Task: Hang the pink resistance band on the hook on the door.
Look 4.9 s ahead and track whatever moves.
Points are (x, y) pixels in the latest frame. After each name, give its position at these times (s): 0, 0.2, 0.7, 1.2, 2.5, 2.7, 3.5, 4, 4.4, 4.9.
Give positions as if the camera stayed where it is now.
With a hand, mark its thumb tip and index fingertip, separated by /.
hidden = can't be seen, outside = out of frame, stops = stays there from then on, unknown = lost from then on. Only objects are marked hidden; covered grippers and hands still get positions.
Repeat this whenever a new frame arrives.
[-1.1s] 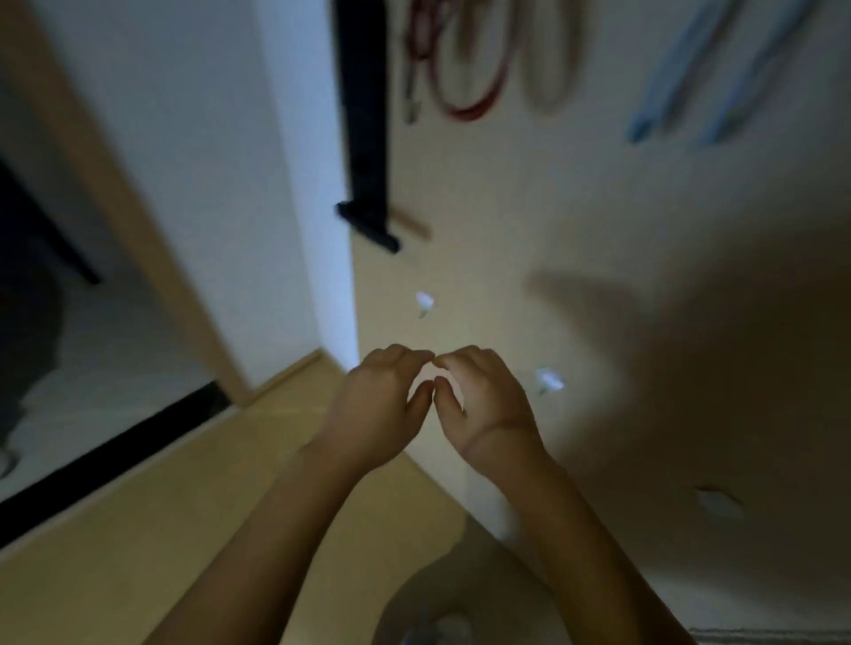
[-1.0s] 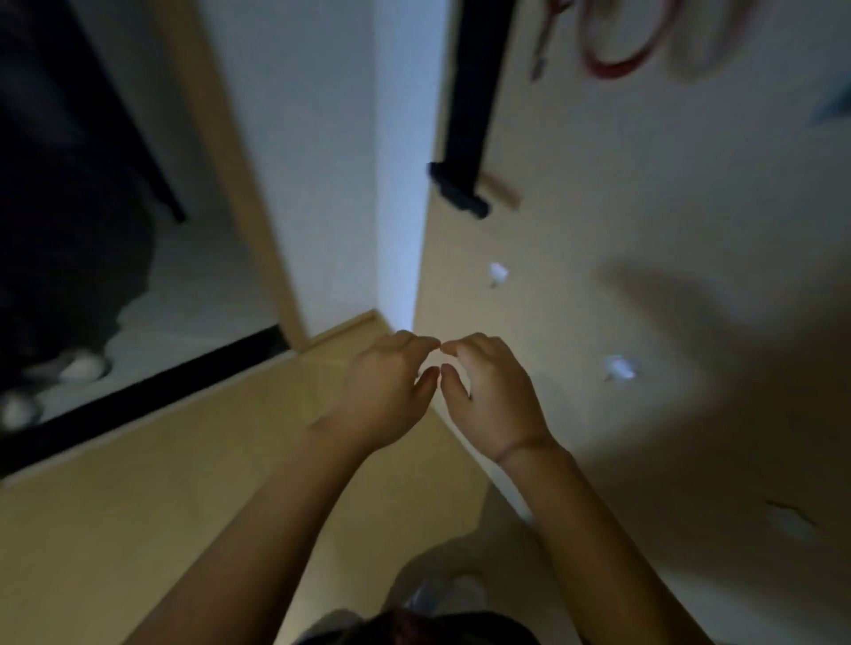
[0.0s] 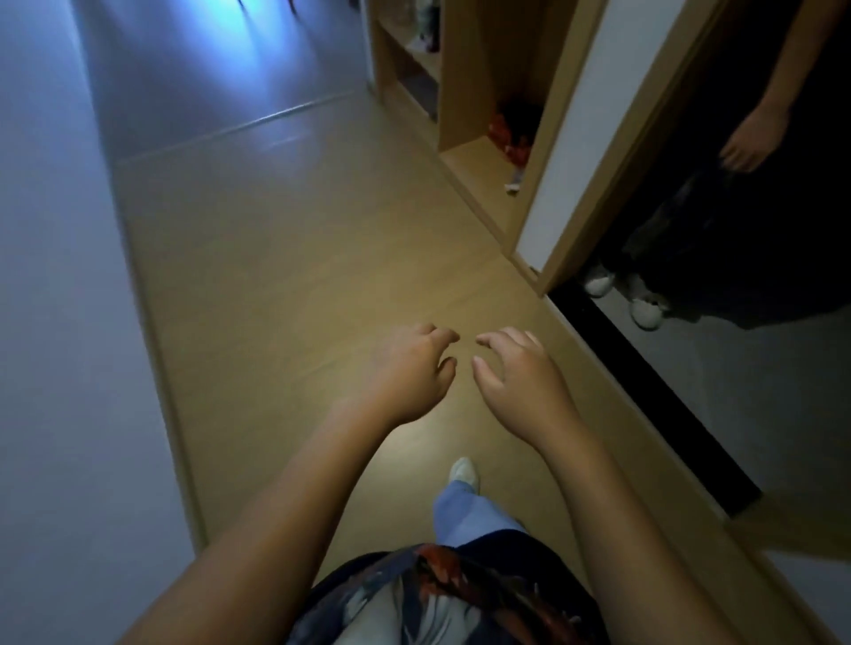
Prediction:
pink resistance band: hidden hidden outside outside outside outside outside (514, 3) (425, 82) (441, 158)
pink resistance band: hidden hidden outside outside outside outside outside (503, 14) (421, 91) (432, 167)
left hand: (458, 349)/(459, 325) (447, 269)/(443, 251) (391, 163)/(386, 154) (395, 75)/(395, 77) outside outside outside (501, 5)/outside (415, 90)/(415, 97) (455, 115)/(462, 163)
right hand: (476, 352)/(478, 330) (464, 269)/(461, 251) (427, 145)/(427, 140) (419, 81)/(426, 85) outside outside outside outside (421, 69)/(430, 42) (436, 160)/(453, 168)

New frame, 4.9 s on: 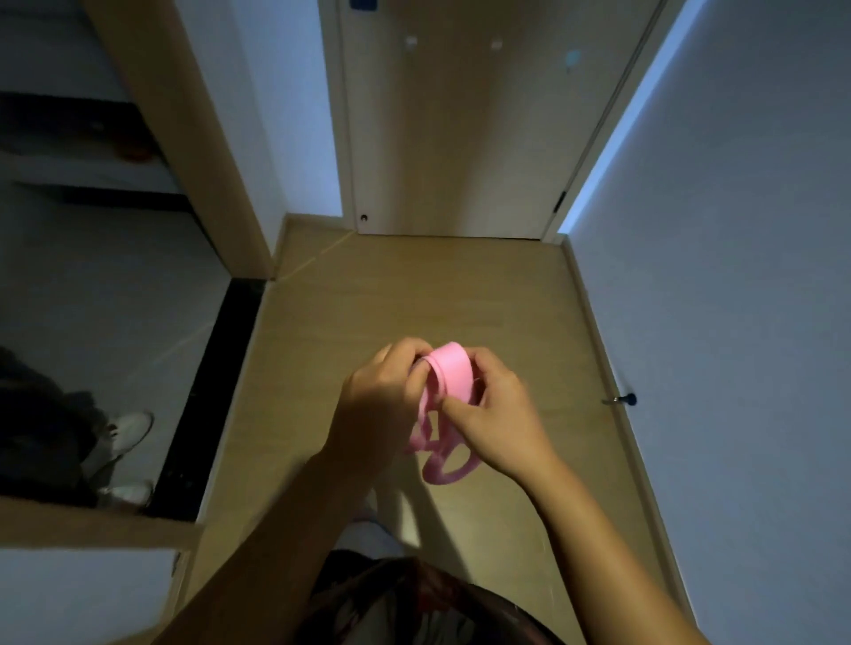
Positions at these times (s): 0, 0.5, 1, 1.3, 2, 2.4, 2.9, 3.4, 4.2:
pink resistance band: (441, 379) (410, 230) (448, 156) (473, 97) (445, 62) (420, 51) (411, 63) (407, 71) (407, 80)
pink resistance band: (455, 379) (439, 221) (466, 181) (504, 143) (463, 81) (435, 55) (421, 62) (418, 70) (442, 55)
left hand: (431, 357)/(432, 344) (401, 206)/(407, 216) (446, 128)/(445, 130) (466, 90)/(464, 92) (439, 58)/(437, 63) (414, 47)/(411, 50) (404, 53)/(405, 59) (406, 53)/(406, 63) (441, 65)/(439, 69)
right hand: (440, 396)/(438, 357) (444, 234)/(438, 216) (455, 157)/(457, 155) (466, 107)/(481, 107) (453, 60)/(451, 69) (428, 45)/(426, 55) (418, 56)/(417, 66) (413, 66)/(411, 74) (444, 56)/(446, 55)

